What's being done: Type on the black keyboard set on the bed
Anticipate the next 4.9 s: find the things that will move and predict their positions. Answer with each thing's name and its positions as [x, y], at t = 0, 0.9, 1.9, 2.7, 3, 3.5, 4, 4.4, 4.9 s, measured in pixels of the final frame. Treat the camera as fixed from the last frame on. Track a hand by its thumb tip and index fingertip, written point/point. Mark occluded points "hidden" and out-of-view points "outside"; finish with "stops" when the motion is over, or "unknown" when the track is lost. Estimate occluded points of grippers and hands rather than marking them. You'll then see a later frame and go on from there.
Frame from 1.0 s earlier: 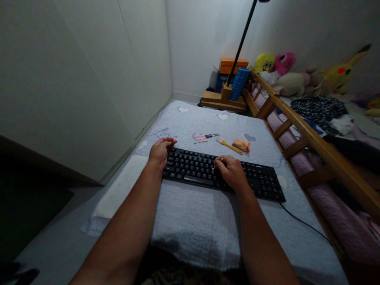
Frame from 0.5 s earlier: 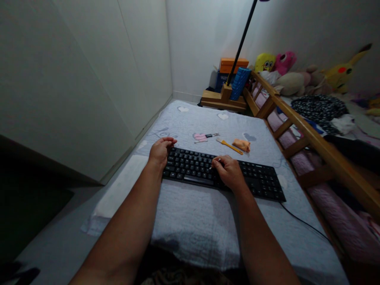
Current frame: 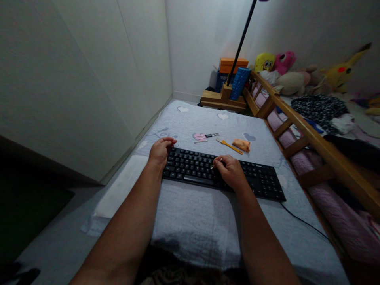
small cotton swab: [217, 163] [221, 160] [220, 166] [226, 165] [226, 166] [225, 163] [226, 165] [225, 167] [225, 163]
right hand: [216, 161]/[213, 165] [219, 159]/[216, 162] [218, 164]/[215, 167] [225, 165]/[222, 169] [225, 165]/[222, 168] [225, 163]/[221, 165] [225, 165]/[221, 166] [225, 166]/[221, 169] [224, 163]/[220, 165]

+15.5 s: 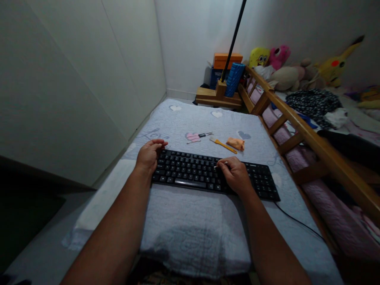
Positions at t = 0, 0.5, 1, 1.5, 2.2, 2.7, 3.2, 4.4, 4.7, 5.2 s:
small cotton swab: [221, 165] [221, 165] [224, 165] [223, 168] [223, 166] [228, 166] [225, 165] [229, 169] stops
right hand: [221, 163]/[217, 166] [221, 164]/[217, 166] [223, 165]/[219, 168] [221, 168]/[219, 171] [223, 165]/[219, 168] [227, 165]/[223, 167] [224, 165]/[220, 168] [228, 168]/[226, 172] [228, 166]/[225, 168] [228, 168]/[225, 172]

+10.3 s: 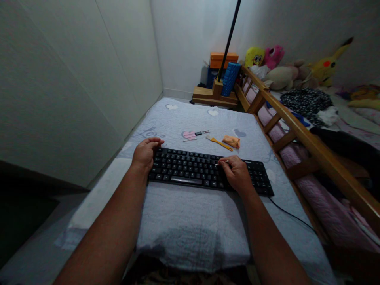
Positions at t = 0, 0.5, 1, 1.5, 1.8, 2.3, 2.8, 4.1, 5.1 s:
right hand: [222, 162]/[218, 164] [224, 163]/[221, 165] [223, 165]/[221, 169] [220, 166]/[217, 169] [219, 165]/[216, 169] [219, 163]/[215, 165] [222, 162]/[218, 165] [224, 162]/[221, 164] [229, 163]/[226, 167]

